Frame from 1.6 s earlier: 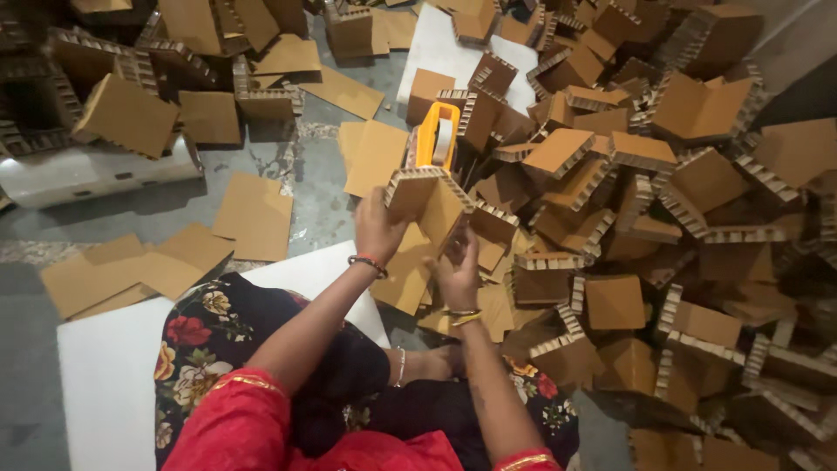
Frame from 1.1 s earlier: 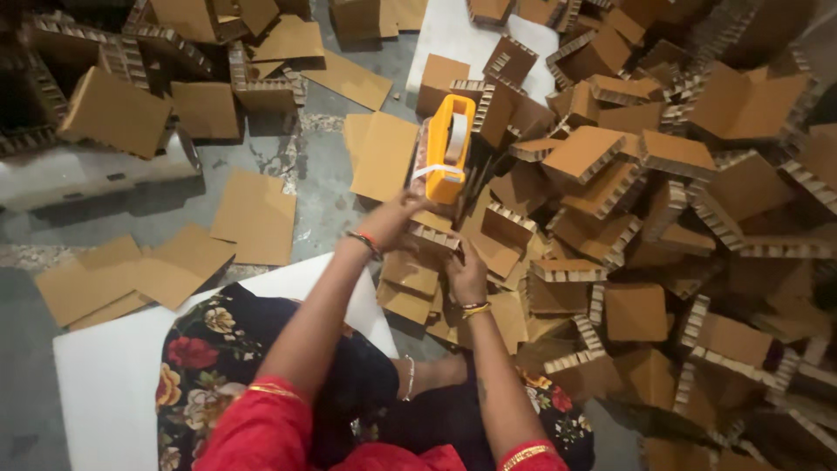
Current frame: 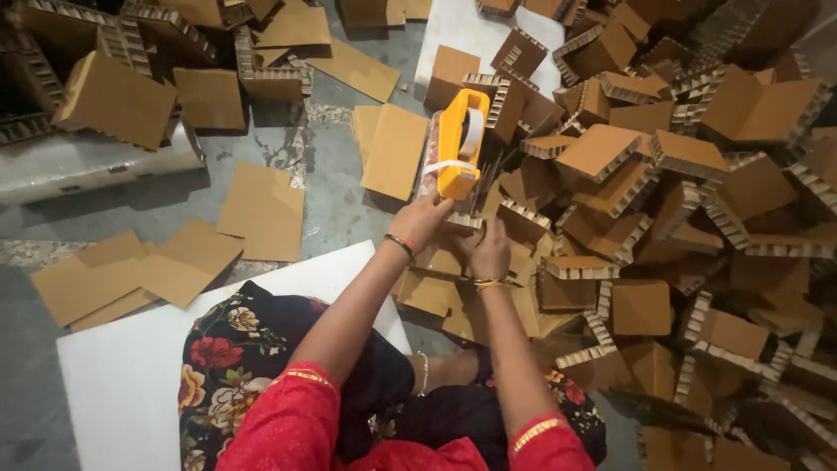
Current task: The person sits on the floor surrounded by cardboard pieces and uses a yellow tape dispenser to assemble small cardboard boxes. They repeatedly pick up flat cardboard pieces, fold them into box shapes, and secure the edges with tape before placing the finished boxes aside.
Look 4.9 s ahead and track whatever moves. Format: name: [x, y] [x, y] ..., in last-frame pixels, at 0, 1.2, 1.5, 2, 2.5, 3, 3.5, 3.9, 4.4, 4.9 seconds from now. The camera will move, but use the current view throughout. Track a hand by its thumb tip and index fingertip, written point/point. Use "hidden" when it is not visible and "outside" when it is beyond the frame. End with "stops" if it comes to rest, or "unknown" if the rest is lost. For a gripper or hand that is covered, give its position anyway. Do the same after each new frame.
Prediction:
honeycomb cardboard corner piece: [454, 235] [471, 254] [462, 240] [449, 237] [455, 230] [454, 228] [451, 229] [452, 237] [490, 199] hidden
honeycomb cardboard corner piece: [522, 229] [522, 229] [522, 229] [522, 229] [522, 229] [522, 229] [522, 229] [522, 234] [523, 241] [523, 248]
left hand: [442, 214]/[449, 205] [455, 243]/[479, 222] [446, 249]/[468, 218] [431, 227]/[441, 209] [435, 226]/[441, 207] [437, 222]/[444, 204] [433, 217]/[434, 184] [438, 225]/[445, 207] [459, 209]/[465, 192] [421, 221]/[414, 212]
right hand: [455, 233]/[475, 220] [474, 260]/[486, 242] [457, 257]/[470, 239] [468, 170]/[472, 171] [452, 239]/[461, 253] [461, 187]/[457, 194] [453, 195]/[460, 200] [456, 211]/[464, 212] [526, 220]/[533, 215] [540, 250]/[556, 239]

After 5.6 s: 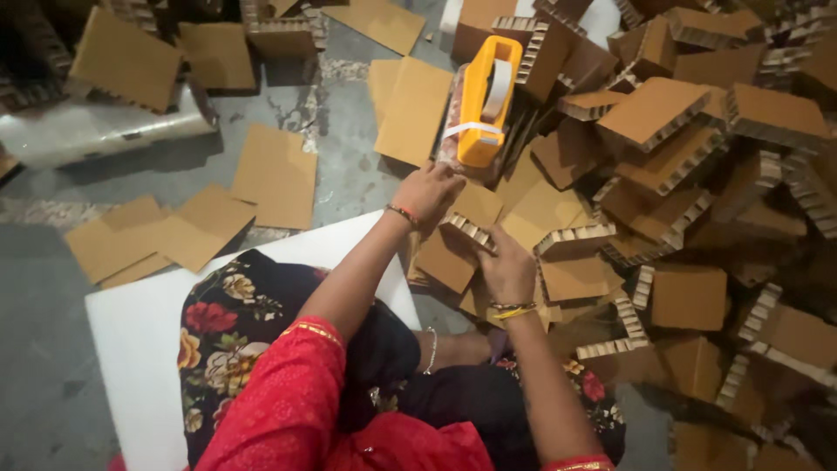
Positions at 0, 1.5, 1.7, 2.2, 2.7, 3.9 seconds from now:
honeycomb cardboard corner piece: [458, 249] [466, 242] [465, 242] [437, 245] [467, 235] [493, 245]
thin cardboard sheet: hidden [501, 287] [526, 270] [482, 234] [474, 248] [485, 262]
left hand: [451, 194]/[462, 178] [449, 221]/[470, 208] [449, 233]/[467, 209] [445, 219]/[457, 203] [449, 231]/[466, 210] [478, 256]/[484, 215]
right hand: [477, 246]/[487, 227] [505, 276]/[506, 264] [514, 306]/[539, 256] [460, 255]/[489, 236] [455, 254]/[478, 239] [484, 257]/[491, 238]

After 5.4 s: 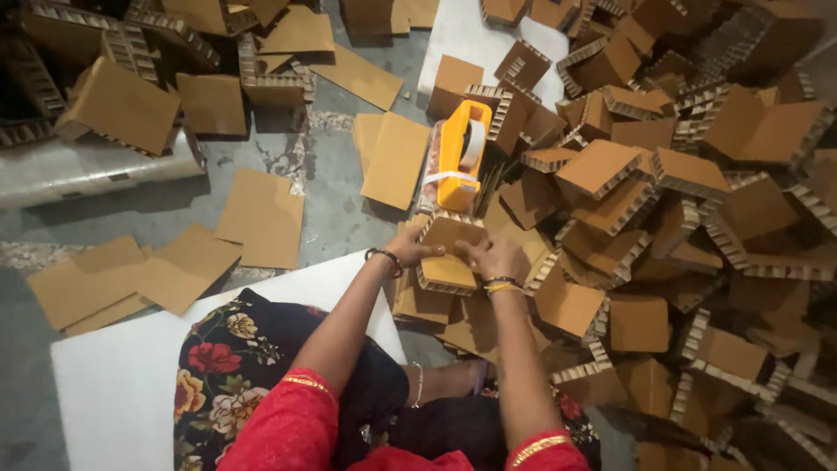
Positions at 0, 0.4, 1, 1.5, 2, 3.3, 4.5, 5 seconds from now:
honeycomb cardboard corner piece: [449, 253] [447, 251] [497, 301] [486, 252] [453, 244] [470, 240] [460, 244] [457, 242]
left hand: [444, 251]/[444, 237] [442, 252]/[441, 235] [469, 309]/[503, 288] [468, 261]/[459, 219] [448, 239]/[460, 225] [449, 230]/[468, 215] [436, 232]/[444, 210] [440, 231]/[441, 206]
right hand: [459, 245]/[480, 252] [459, 198]/[463, 208] [506, 287]/[509, 272] [492, 263]/[504, 253] [473, 175]/[472, 177] [468, 215]/[475, 217] [470, 177]/[472, 175] [460, 242]/[467, 249]

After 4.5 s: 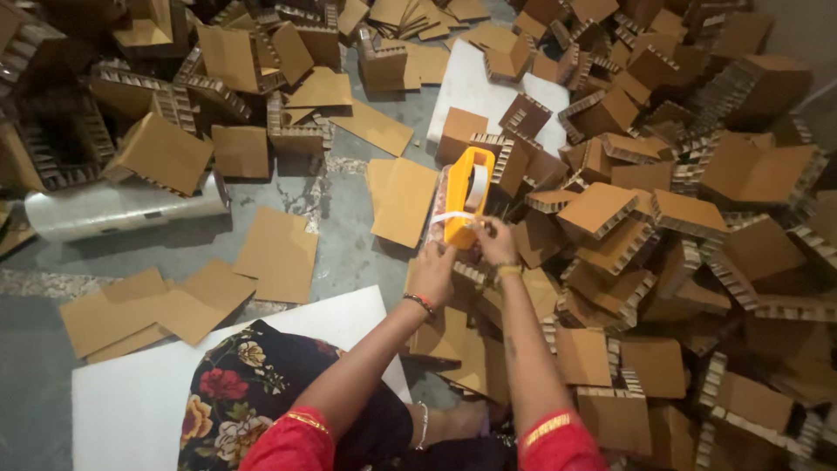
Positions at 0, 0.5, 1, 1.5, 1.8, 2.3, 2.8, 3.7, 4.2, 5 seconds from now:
honeycomb cardboard corner piece: [467, 284] [465, 282] [465, 269] [497, 304] [418, 213] hidden hidden hidden hidden hidden
honeycomb cardboard corner piece: [581, 356] [581, 356] [581, 356] [581, 356] [581, 356] [635, 346] [584, 321] [530, 310] [446, 324] [443, 326]
left hand: [443, 271]/[451, 250] [447, 270]/[448, 246] [445, 262]/[451, 238] [474, 289]/[491, 272] [420, 218]/[419, 207] [422, 265]/[418, 251] [433, 287]/[431, 244] [427, 290]/[429, 247] [426, 288]/[430, 247] [437, 278]/[432, 274]
right hand: [476, 218]/[478, 217] [468, 282]/[475, 289] [466, 231]/[462, 236] [506, 277]/[500, 277] [534, 319]/[538, 315] [615, 347]/[671, 333] [601, 326]/[609, 325] [538, 333]/[552, 313] [448, 331]/[459, 304] [461, 317]/[466, 283]

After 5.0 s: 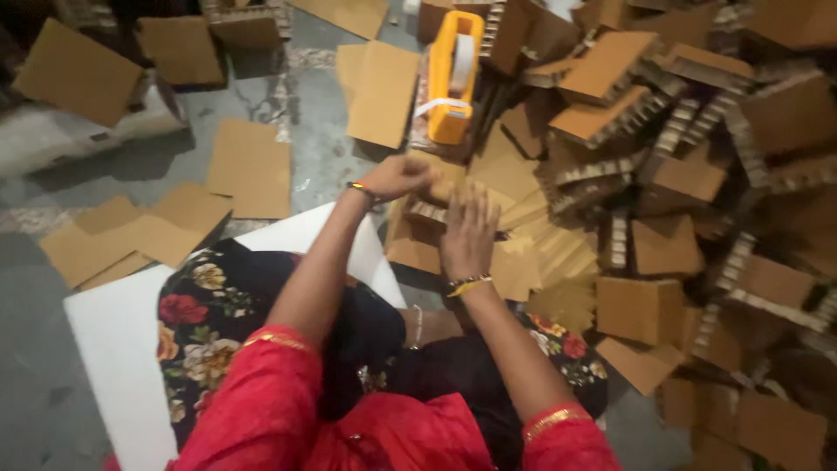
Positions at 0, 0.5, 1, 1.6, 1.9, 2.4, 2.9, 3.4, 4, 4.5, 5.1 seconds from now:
honeycomb cardboard corner piece: [421, 233] [425, 228] [433, 224] [413, 226] [440, 203] [439, 205] [439, 213] [448, 229] [446, 217] [437, 211] [438, 209]
thin cardboard sheet: hidden [479, 262] [485, 257] [446, 213] [439, 232] [448, 226] [442, 224] [445, 241] [437, 231] [437, 201] [439, 200]
thin cardboard sheet: hidden hidden hidden [486, 207] [482, 224] [540, 245] stops
left hand: [427, 187]/[423, 182] [420, 203]/[425, 197] [421, 201]/[429, 192] [429, 197]/[425, 190] [427, 200]/[428, 189] [430, 203]/[433, 189] [424, 224]/[427, 201] [435, 215]/[442, 182] [441, 224]/[447, 202] [434, 216]/[434, 205] [438, 211]/[435, 205]
right hand: [452, 226]/[454, 188] [494, 244]/[503, 222] [497, 278]/[505, 247] [421, 242]/[457, 226] [408, 262]/[449, 236] [418, 248]/[456, 230] [426, 226]/[444, 205] [464, 220]/[463, 202] [447, 227]/[449, 205] [469, 101]/[469, 105] [447, 181]/[471, 200]

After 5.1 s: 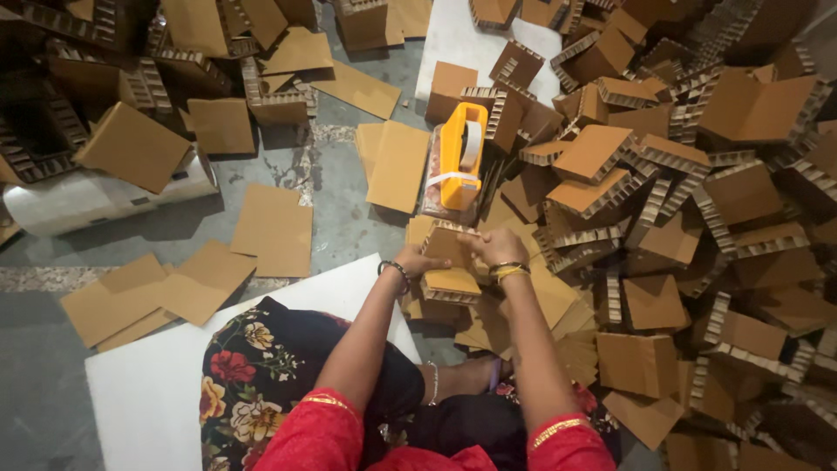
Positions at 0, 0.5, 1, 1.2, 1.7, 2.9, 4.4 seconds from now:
honeycomb cardboard corner piece: [449, 263] [452, 262] [491, 301] [495, 294] [483, 248] [458, 244] [455, 242]
left hand: [449, 265]/[444, 259] [451, 263]/[448, 255] [473, 297]/[483, 266] [472, 298]/[478, 260] [463, 251]/[452, 228] [443, 234]/[451, 217] [433, 235]/[442, 215]
right hand: [459, 239]/[480, 255] [457, 203]/[463, 209] [497, 275]/[497, 273] [501, 273]/[504, 257] [500, 260]/[513, 245] [469, 229]/[480, 215] [476, 177]/[476, 177]

